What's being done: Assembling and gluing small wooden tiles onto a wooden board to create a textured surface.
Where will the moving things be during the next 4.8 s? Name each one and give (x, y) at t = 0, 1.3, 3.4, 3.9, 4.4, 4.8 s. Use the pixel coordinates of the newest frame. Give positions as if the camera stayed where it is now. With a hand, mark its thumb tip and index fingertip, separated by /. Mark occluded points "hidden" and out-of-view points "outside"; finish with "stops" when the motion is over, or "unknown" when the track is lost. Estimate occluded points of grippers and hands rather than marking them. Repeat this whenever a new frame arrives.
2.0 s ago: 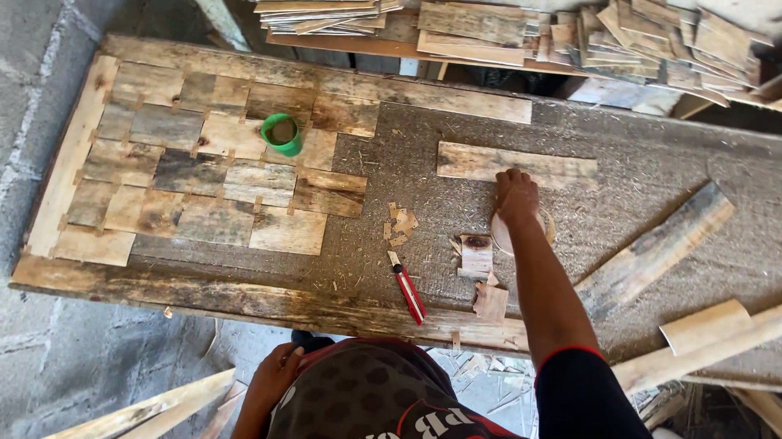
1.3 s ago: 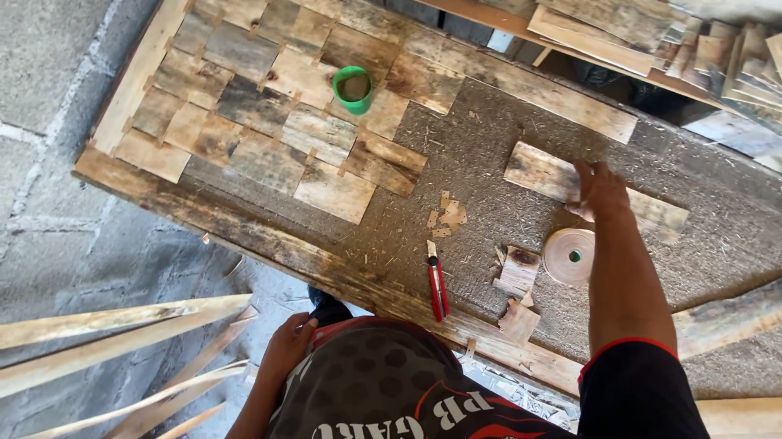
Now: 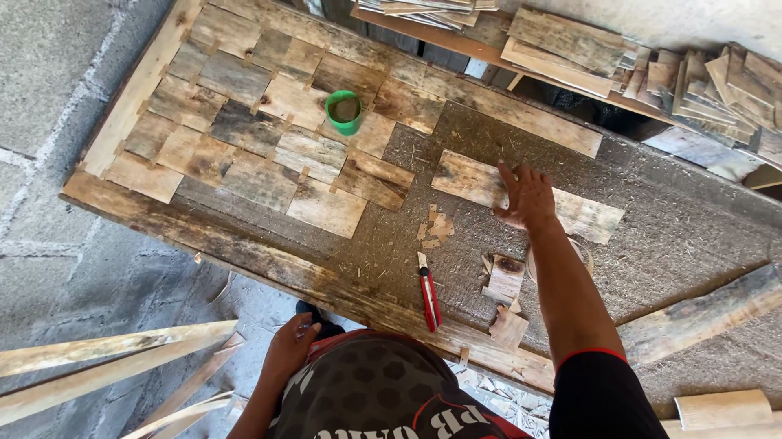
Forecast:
long wood veneer strip with dark stains: (528, 198) (545, 185) (555, 201) stops
orange and gray wood tile: outside outside outside outside (647, 157) (384, 216)
right hand: (493, 214)/(501, 162) (515, 195)/(526, 148) outside outside (658, 200)/(679, 201) (413, 237)/(424, 224)

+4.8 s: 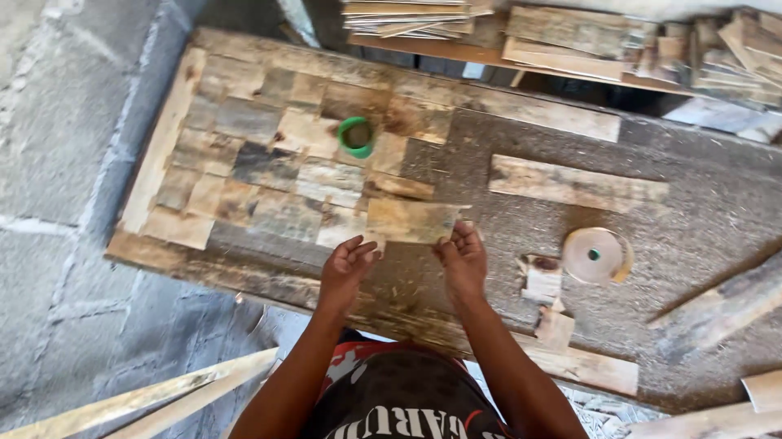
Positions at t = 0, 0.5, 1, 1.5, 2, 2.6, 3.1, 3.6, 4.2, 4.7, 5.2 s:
orange and gray wood tile: (413, 221) (347, 246) (343, 246) (344, 246) (346, 247) (349, 247) (352, 246) (355, 243) (358, 241) (380, 240) (531, 216)
left hand: (369, 255)/(365, 239) (313, 259)/(310, 253) (312, 255)/(310, 256) (310, 255)/(306, 255) (310, 255)/(306, 256) (310, 256)/(305, 257) (310, 256)/(305, 257) (310, 255)/(306, 256) (313, 253)/(307, 255) (336, 250)/(331, 248) (407, 256)/(396, 238)
right hand: (444, 237)/(453, 222) (368, 265)/(376, 255) (357, 264)/(364, 261) (355, 265)/(364, 258) (355, 265)/(363, 258) (355, 265)/(362, 260) (358, 264)/(366, 259) (358, 264)/(366, 258) (362, 264)/(370, 258) (391, 268)/(397, 258) (551, 250)/(563, 243)

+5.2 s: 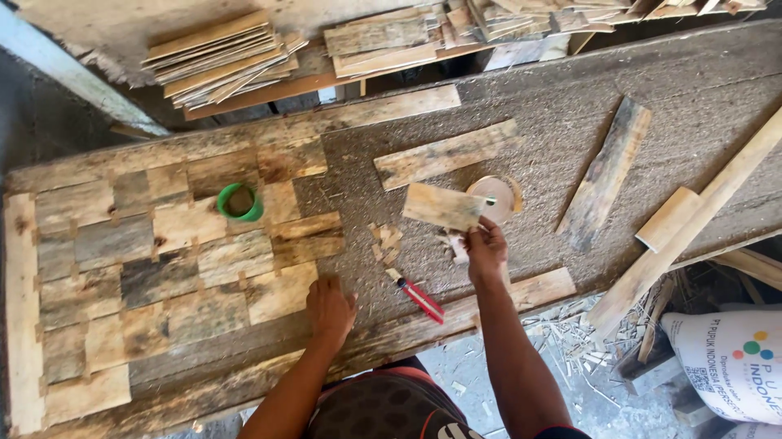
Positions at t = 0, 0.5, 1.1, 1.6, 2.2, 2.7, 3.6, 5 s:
orange and gray wood tile: (442, 206) (526, 106) (514, 21) stops
pale cream wood tile: hidden hidden outside outside outside outside (468, 105) (288, 341)
left hand: (356, 294)/(338, 283) (352, 289)/(345, 282) (355, 296)/(347, 280) (336, 318)/(332, 316) (337, 298)/(338, 302) (358, 312)/(343, 295) (343, 296)/(337, 291) (267, 349)/(258, 344)
right hand: (470, 227)/(475, 216) (568, 110)/(567, 99) outside (587, 9)/outside outside outside (519, 95)/(517, 92) (326, 338)/(328, 327)

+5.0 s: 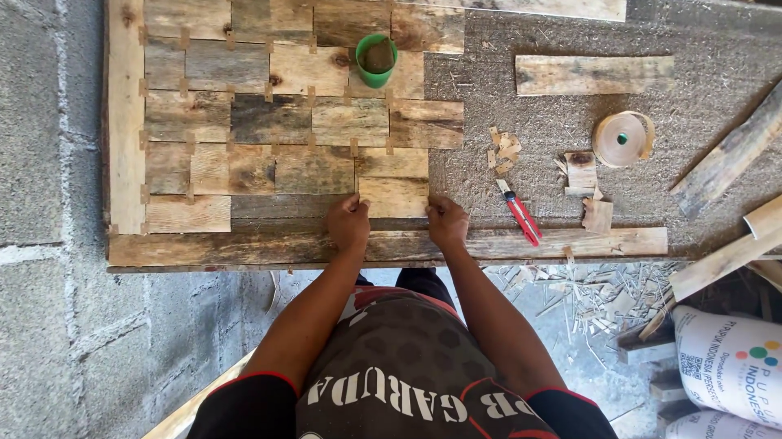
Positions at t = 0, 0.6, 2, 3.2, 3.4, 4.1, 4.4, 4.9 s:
pale cream wood tile: (393, 198) (391, 195) (723, 44) outside stops
left hand: (367, 200)/(356, 193) (364, 198)/(353, 193) (462, 216)/(450, 193) (484, 219)/(456, 189) stops
right hand: (428, 207)/(430, 199) (425, 205)/(427, 195) (725, 76)/(724, 77) outside outside outside outside outside

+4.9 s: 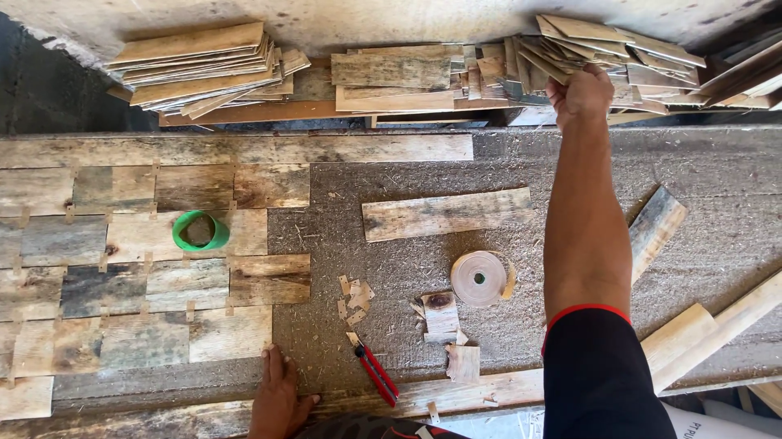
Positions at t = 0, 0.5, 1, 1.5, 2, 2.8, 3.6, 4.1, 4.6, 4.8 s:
olive-brown wood tile: (545, 67) (552, 105) (545, 121) (549, 103) (555, 139) (557, 138) (556, 138) (560, 133) (570, 125) (584, 104)
loose pile of wood tiles: (572, 51) (569, 66) (560, 80) stops
right hand: (570, 78)/(584, 64) (573, 121)/(598, 107) (556, 125)/(562, 113) (581, 86)/(590, 94) (582, 128)/(583, 122) (578, 136)/(597, 124) (574, 114)/(574, 105) (577, 119)/(588, 94) (592, 115)/(601, 91) (614, 102)/(615, 85)

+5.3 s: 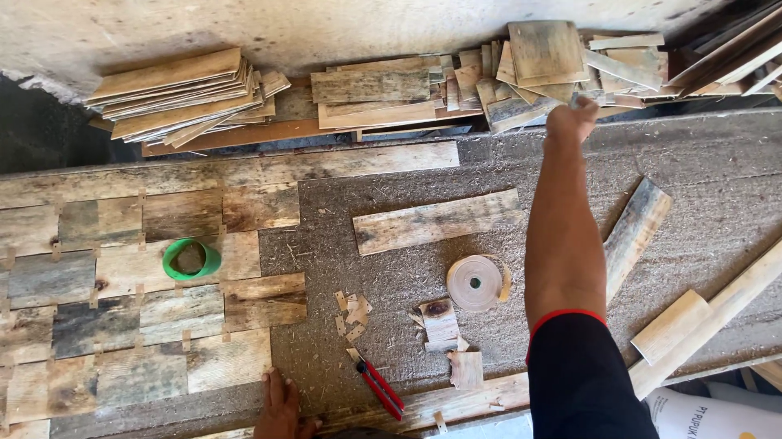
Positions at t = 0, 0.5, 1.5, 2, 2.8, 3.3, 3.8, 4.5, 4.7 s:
loose pile of wood tiles: (532, 90) (533, 79) (548, 58) (553, 51) (542, 75) (527, 87) stops
right hand: (561, 110)/(582, 95) (529, 99)/(560, 93) (553, 74)/(562, 60) (547, 90)/(568, 53) (551, 98)/(565, 88) (548, 87)/(573, 94) (456, 148)/(488, 130) (399, 268)/(403, 249) (397, 303)/(399, 284)

